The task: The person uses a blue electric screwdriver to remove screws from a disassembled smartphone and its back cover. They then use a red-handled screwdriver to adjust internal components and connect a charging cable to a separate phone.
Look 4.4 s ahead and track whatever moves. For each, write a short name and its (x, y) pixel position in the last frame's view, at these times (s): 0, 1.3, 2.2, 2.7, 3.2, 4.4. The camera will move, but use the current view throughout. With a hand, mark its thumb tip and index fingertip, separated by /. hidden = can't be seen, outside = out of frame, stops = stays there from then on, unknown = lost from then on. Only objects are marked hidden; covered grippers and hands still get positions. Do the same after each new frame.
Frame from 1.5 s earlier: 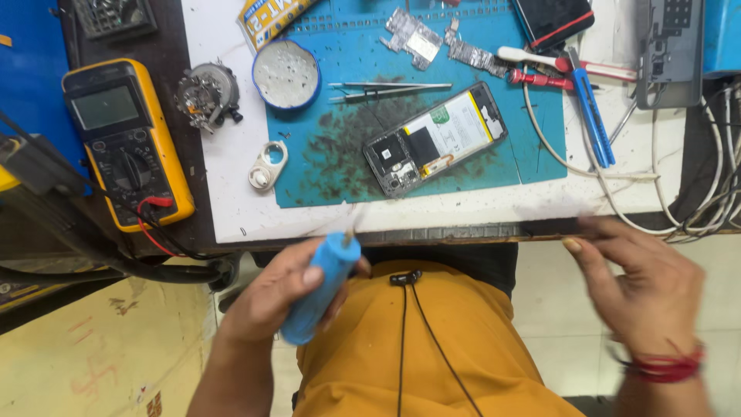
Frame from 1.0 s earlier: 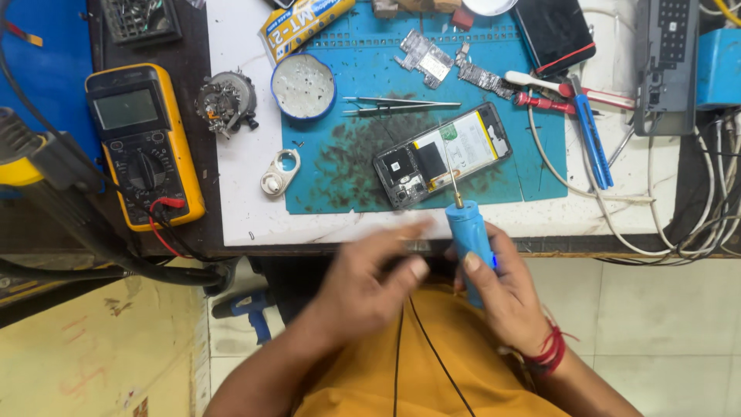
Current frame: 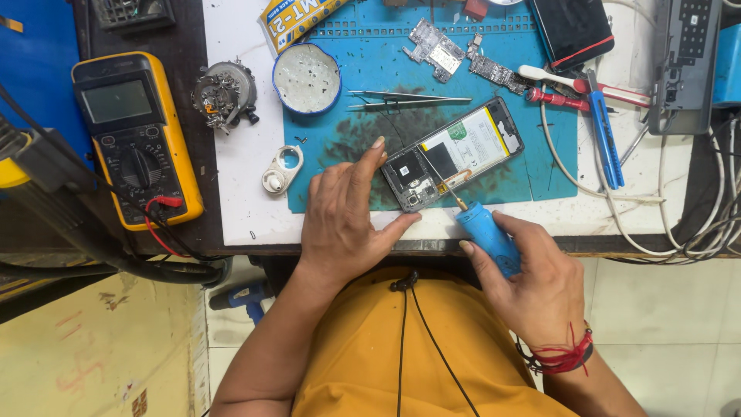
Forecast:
blue electric screwdriver: (487, 237) (478, 244) (507, 273) (505, 282) (504, 291) (511, 303)
disassembled smartphone with exposed battery: (452, 154) (449, 155) (468, 135) (468, 135) (468, 135) (456, 147)
left hand: (415, 219)/(375, 140) (420, 226)/(377, 150) (459, 253)/(460, 238) (438, 185)/(445, 147) (431, 193)/(430, 160) (421, 194)/(445, 139)
right hand: (469, 246)/(498, 217) (460, 254)/(486, 226) (489, 282)/(518, 255) (491, 291)/(515, 265) (489, 301)/(512, 273) (501, 312)/(521, 284)

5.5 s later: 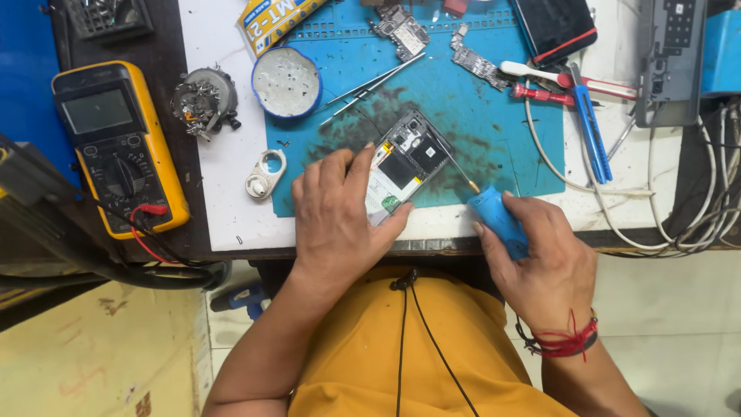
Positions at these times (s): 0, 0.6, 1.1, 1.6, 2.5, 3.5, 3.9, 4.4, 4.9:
blue electric screwdriver: (499, 220) (492, 222) (496, 216) (498, 220) (497, 221) (496, 226) (499, 229) (503, 237) (502, 235)
disassembled smartphone with exposed battery: (394, 174) (388, 175) (376, 177) stops
left hand: (405, 208)/(369, 144) (408, 214)/(380, 142) (406, 197)/(432, 151) stops
right hand: (483, 227)/(509, 199) (476, 226)/(504, 202) (478, 220)/(506, 195) (481, 225)/(509, 199) (480, 227)/(511, 201) (479, 229)/(514, 213) (480, 232)/(516, 217) (483, 240)/(521, 225) (483, 238)/(520, 223)

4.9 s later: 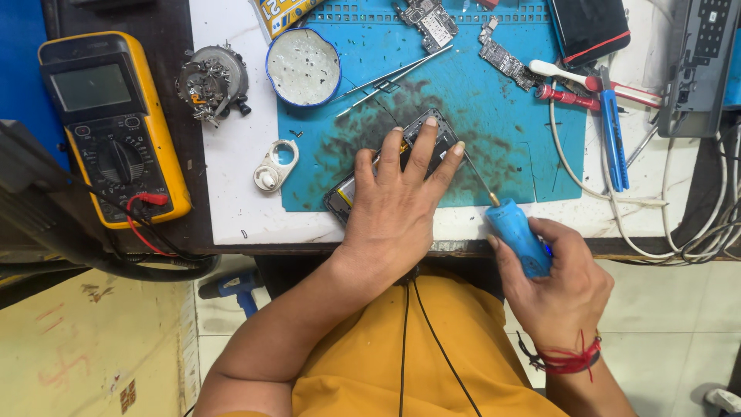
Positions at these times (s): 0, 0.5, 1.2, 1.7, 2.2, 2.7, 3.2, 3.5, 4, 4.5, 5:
blue electric screwdriver: (516, 236) (507, 213) (506, 209) (505, 209) (506, 208) (508, 213) (508, 216) (506, 220) (528, 217) (541, 233) (506, 242)
disassembled smartphone with exposed battery: (395, 171) (395, 171) (396, 171) (395, 171) (394, 171) (394, 171) (393, 172) (395, 172) (401, 175) (402, 176) (379, 173)
left hand: (419, 195)/(456, 144) (421, 194)/(457, 142) (419, 193)/(458, 142) (420, 194)/(458, 144) (419, 196)/(456, 145) (421, 195)/(456, 145) (420, 195)/(455, 145) (421, 196)/(456, 144) (412, 198)/(463, 154) (472, 230)/(438, 161) (437, 225)/(441, 187)
right hand: (496, 239)/(536, 225) (488, 218)/(527, 202) (483, 216)/(525, 198) (483, 214)/(524, 197) (485, 215)/(525, 196) (485, 220)/(524, 201) (487, 222)/(527, 203) (486, 223)/(525, 206) (504, 219)/(549, 202) (519, 238)/(559, 217) (488, 250)/(524, 227)

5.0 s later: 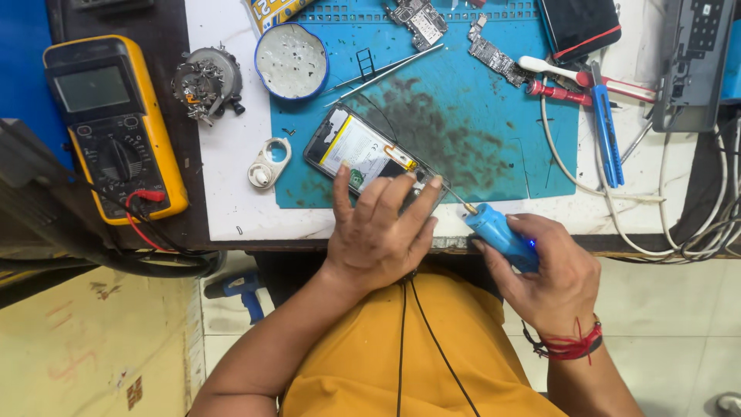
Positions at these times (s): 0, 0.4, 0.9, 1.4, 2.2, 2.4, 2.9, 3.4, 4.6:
blue electric screwdriver: (501, 236) (506, 241) (506, 243) (506, 244) (513, 249) (517, 252) (526, 261) (526, 253) (466, 214)
left hand: (433, 220)/(436, 181) (423, 225)/(448, 192) (425, 223)/(450, 190) (425, 223)/(450, 190) (424, 222)/(449, 189) (424, 222)/(449, 189) (423, 222)/(448, 188) (436, 226)/(444, 190) (423, 204)/(386, 145)
right hand: (484, 245)/(518, 221) (489, 252)/(522, 228) (488, 250)/(521, 230) (487, 251)/(520, 231) (495, 253)/(527, 235) (499, 258)/(532, 239) (506, 264)/(539, 247) (501, 251)/(542, 240) (450, 222)/(479, 199)

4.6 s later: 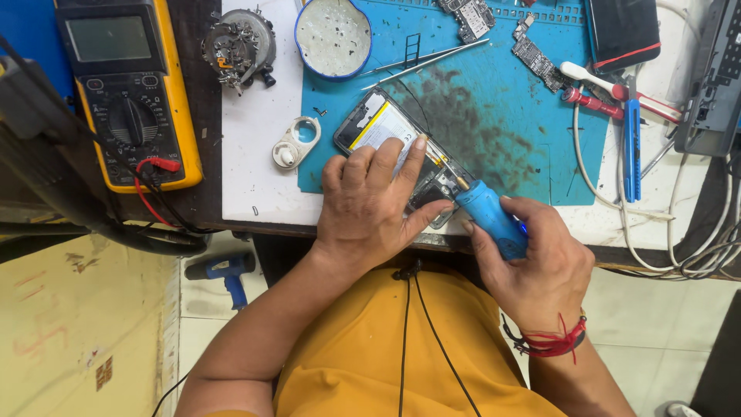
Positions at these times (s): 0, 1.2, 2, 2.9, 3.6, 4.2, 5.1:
blue electric screwdriver: (492, 218) (491, 241) (534, 253) (529, 258) (518, 265) (506, 268) (491, 270)
disassembled smartphone with exposed battery: (402, 159) (412, 167) (421, 161) stops
left hand: (450, 204)/(419, 141) (441, 241)/(385, 126) (403, 214)/(366, 156) (402, 214)/(373, 176) (408, 211)/(373, 151) stops
right hand: (474, 225)/(508, 204) (486, 251)/(494, 216) (515, 256)/(549, 235) (507, 261)/(538, 240) (500, 269)/(530, 247) (489, 274)/(515, 249) (474, 275)/(501, 252)

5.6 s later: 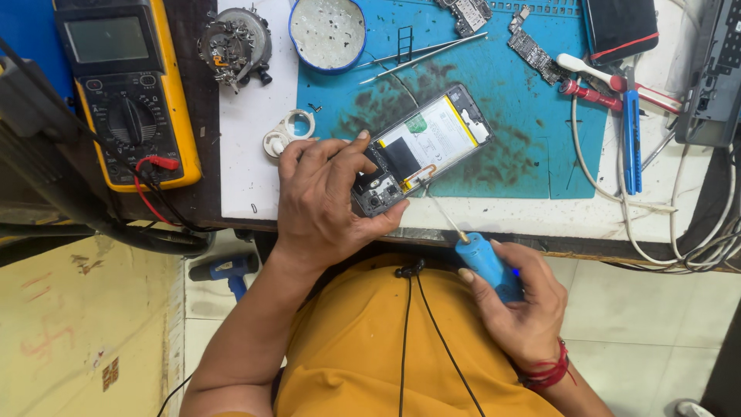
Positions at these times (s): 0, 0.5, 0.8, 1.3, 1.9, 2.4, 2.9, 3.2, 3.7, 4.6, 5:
blue electric screwdriver: (486, 265) (478, 267) (475, 270) (473, 271) (470, 271) (469, 273) (486, 267) (537, 235) (535, 242) (534, 247) (530, 252)
disassembled smartphone with exposed battery: (420, 151) (419, 149) (419, 150) (420, 150) (420, 149) (421, 150) (419, 149) (415, 136) stops
left hand: (402, 200)/(365, 166) (400, 199)/(368, 154) (401, 200)/(368, 148) (402, 201)/(368, 161) (402, 202)/(368, 151) (403, 201)/(368, 156) (395, 197)/(373, 152) (426, 192)/(432, 155) (442, 179)/(463, 152) stops
right hand: (467, 272)/(497, 246) (461, 271)/(489, 249) (458, 275)/(483, 251) (457, 278)/(482, 252) (456, 280)/(474, 252) (452, 281)/(472, 254) (472, 276)/(495, 248) (515, 237)/(552, 218) (514, 241)/(550, 222) (513, 249)/(549, 228) (511, 254)/(542, 233)

